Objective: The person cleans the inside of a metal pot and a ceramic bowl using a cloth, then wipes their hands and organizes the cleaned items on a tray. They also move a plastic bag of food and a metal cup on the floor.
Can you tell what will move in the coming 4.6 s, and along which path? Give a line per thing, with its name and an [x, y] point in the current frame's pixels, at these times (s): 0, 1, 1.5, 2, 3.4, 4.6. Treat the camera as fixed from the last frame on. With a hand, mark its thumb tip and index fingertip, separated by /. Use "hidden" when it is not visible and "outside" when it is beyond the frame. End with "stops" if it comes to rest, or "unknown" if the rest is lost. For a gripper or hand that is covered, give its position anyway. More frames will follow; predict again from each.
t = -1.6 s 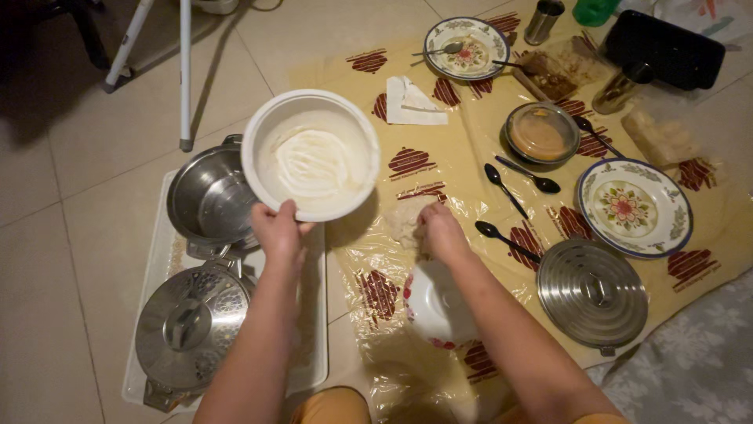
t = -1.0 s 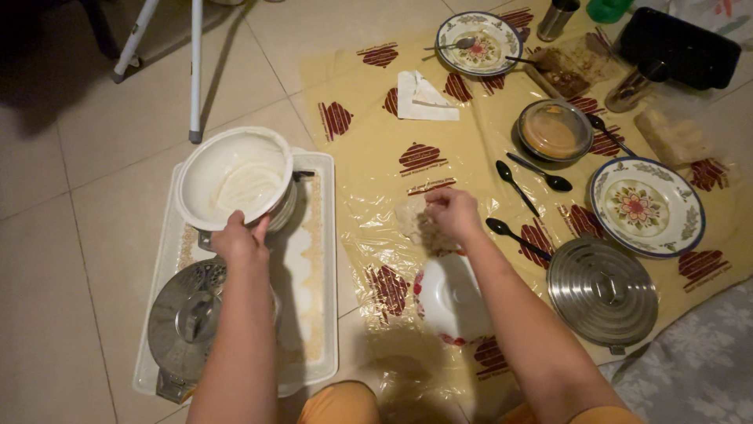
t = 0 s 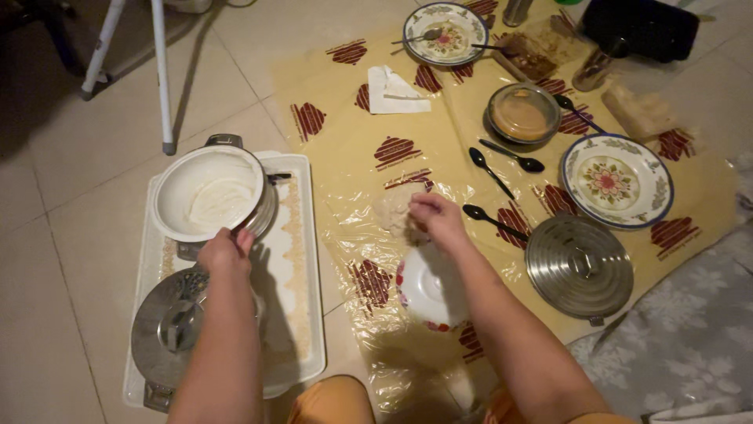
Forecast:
ridged steel lid: [579, 266] [579, 266] [557, 266] [557, 281] [265, 310] [260, 330]
left hand: [228, 228]/[225, 230] [484, 218]/[485, 211] [583, 271]/[586, 274] [586, 284]/[577, 276] [288, 310]/[285, 307] [337, 299]/[333, 291]
right hand: [415, 208]/[414, 198] [548, 184]/[543, 180] [583, 178]/[574, 175] [589, 171]/[575, 168] [495, 193]/[489, 192] [491, 216]/[485, 218]

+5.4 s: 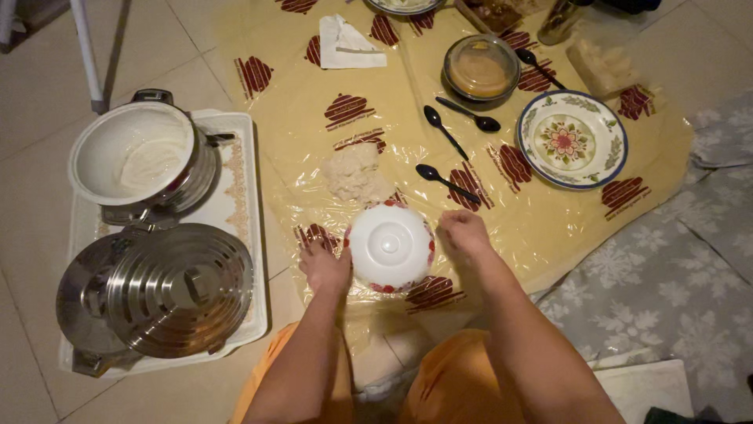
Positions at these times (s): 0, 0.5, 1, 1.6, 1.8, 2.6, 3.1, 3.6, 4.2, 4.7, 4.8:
white lid with red flowers: [389, 246] [391, 250] [266, 201] [215, 228] [213, 233] stops
yellow patterned plastic sheet: [429, 138] [429, 138] [429, 138] [429, 138] [429, 138] [429, 138] [436, 132] [434, 127] [425, 121] [420, 114] [422, 115]
left hand: [349, 252]/[318, 244] [356, 231]/[358, 240] [234, 220]/[238, 227] [183, 235]/[164, 232] [193, 237]/[169, 227] [352, 287]/[345, 266] [345, 245]/[347, 239] [366, 204]/[369, 196] [327, 190]/[302, 164] [321, 202]/[310, 210] [324, 200]/[316, 205]
right hand: [442, 221]/[439, 218] [432, 239]/[434, 233] [432, 233]/[432, 229] [425, 222]/[427, 218] [424, 221]/[427, 218] [422, 221]/[426, 214] [433, 205]/[435, 200] [458, 171]/[458, 168] [448, 145]/[458, 136] [423, 153]/[434, 143] [421, 155]/[431, 145]

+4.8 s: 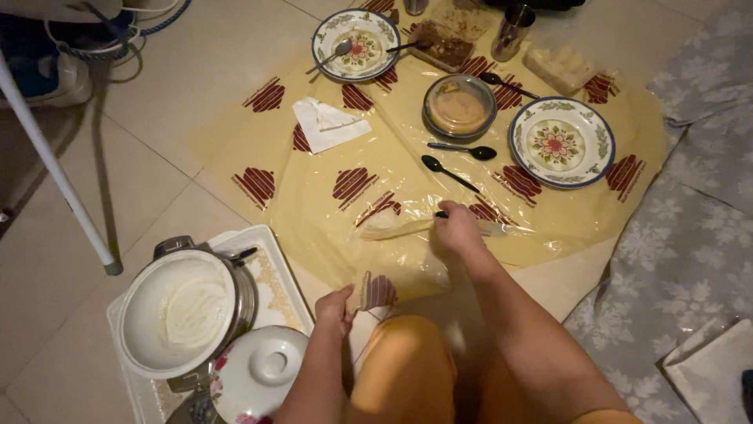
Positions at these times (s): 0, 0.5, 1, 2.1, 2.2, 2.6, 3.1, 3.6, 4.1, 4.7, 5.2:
left hand: [350, 286]/[345, 294] [401, 279]/[410, 256] [374, 253]/[373, 254] [348, 283]/[345, 280] [366, 268]/[356, 263] [400, 184]/[395, 182] [433, 173]/[422, 166] [534, 156]/[518, 148] [572, 127]/[556, 122] [586, 110]/[583, 101] [585, 105]/[584, 100]
right hand: [438, 219]/[442, 204] [429, 217]/[432, 205] [424, 213]/[426, 199] [442, 172]/[443, 163] [443, 167]/[439, 165] [481, 144]/[467, 143] [510, 136]/[500, 136] [625, 105]/[614, 104] [652, 86]/[641, 87] [656, 69]/[642, 69] [645, 79]/[634, 79]

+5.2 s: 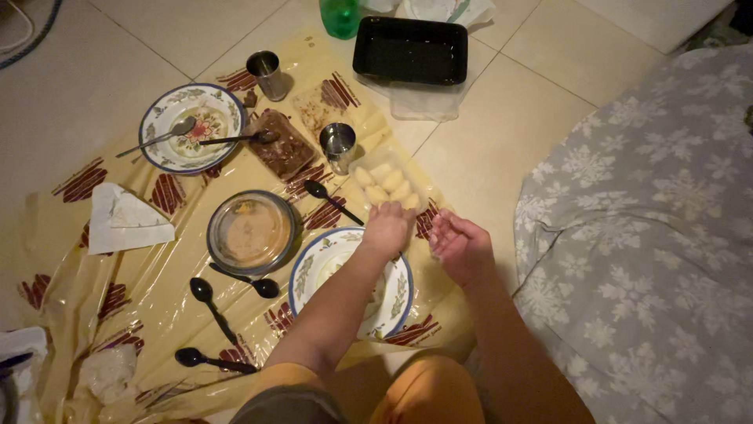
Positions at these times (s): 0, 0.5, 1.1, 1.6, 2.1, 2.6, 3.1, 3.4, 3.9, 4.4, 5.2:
clear container of yellow food pieces: [388, 186] [387, 189] [390, 193] [449, 203] [458, 203] stops
steel cup: [339, 147] [339, 147] [339, 147] [339, 147] [339, 147] [358, 148] [419, 142] [430, 143] stops
left hand: [405, 226]/[410, 216] [372, 186]/[369, 189] [382, 203]/[367, 207] [429, 222]/[428, 224] [350, 166]/[301, 147] [377, 154]/[346, 129] [433, 155]/[408, 120] [448, 158]/[418, 113] [332, 161]/[329, 156] [325, 131]/[320, 117] [302, 88]/[293, 83]
right hand: [453, 217]/[445, 213] [444, 212]/[435, 213] [445, 209]/[432, 208] [459, 213]/[448, 208] [426, 215]/[416, 212] [417, 214]/[408, 211] [426, 215]/[414, 211] [450, 198]/[437, 192] [412, 206]/[400, 200] [379, 170]/[374, 173] [356, 157]/[356, 164]

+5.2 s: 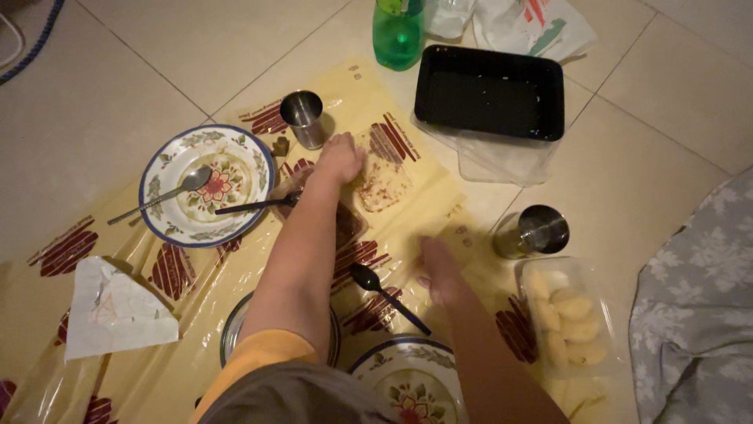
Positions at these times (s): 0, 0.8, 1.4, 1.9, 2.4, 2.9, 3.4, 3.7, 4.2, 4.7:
clear food-stained lid: [375, 174] [400, 200] [290, 198] [376, 209] [395, 206] [395, 206] [395, 206] [395, 206] [395, 206] [418, 209]
black plastic spoon with sauce: [258, 205] [258, 205] [258, 205] [258, 205] [277, 210] [228, 238] [229, 277] [225, 287] [217, 306] [217, 306]
left hand: [361, 145]/[350, 135] [371, 168]/[371, 167] [284, 187]/[280, 175] [346, 186]/[339, 176] [248, 222]/[252, 215] [203, 275]/[202, 266] [195, 295]/[191, 291] [259, 232]/[259, 223] [358, 170]/[353, 158] [374, 184]/[370, 175]
right hand: [423, 239]/[421, 244] [418, 248]/[419, 257] [420, 252]/[428, 260] [423, 254]/[433, 261] [425, 251]/[429, 258] [430, 252]/[438, 258] [432, 250]/[440, 255] [430, 250]/[436, 254] [427, 254]/[434, 264] [427, 252]/[436, 262]

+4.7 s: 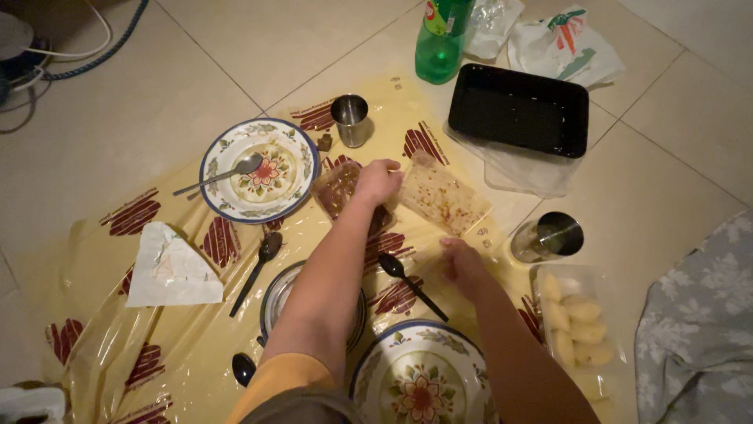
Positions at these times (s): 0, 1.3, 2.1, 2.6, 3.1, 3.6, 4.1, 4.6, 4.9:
clear food-stained lid: [442, 194] [372, 186] [355, 198] [352, 199] [351, 201] [353, 204] [354, 198] [402, 230] [454, 304]
clear container of brown food: [349, 198] [349, 198] [349, 198] [349, 198] [349, 198] [352, 209] [355, 203] [403, 238] [460, 322]
left hand: [400, 174]/[397, 167] [370, 217]/[370, 209] [359, 233]/[362, 226] [358, 236]/[361, 227] [359, 240]/[358, 233] [339, 214]/[324, 203] [333, 203]/[326, 212] [370, 229]/[346, 209] [407, 283]/[382, 228]
right hand: [446, 241]/[454, 250] [441, 235]/[441, 241] [438, 237]/[439, 243] [439, 236]/[441, 242] [438, 237]/[442, 245] [440, 236]/[442, 243] [441, 239]/[443, 245] [468, 275]/[465, 264] [504, 353]/[503, 330]

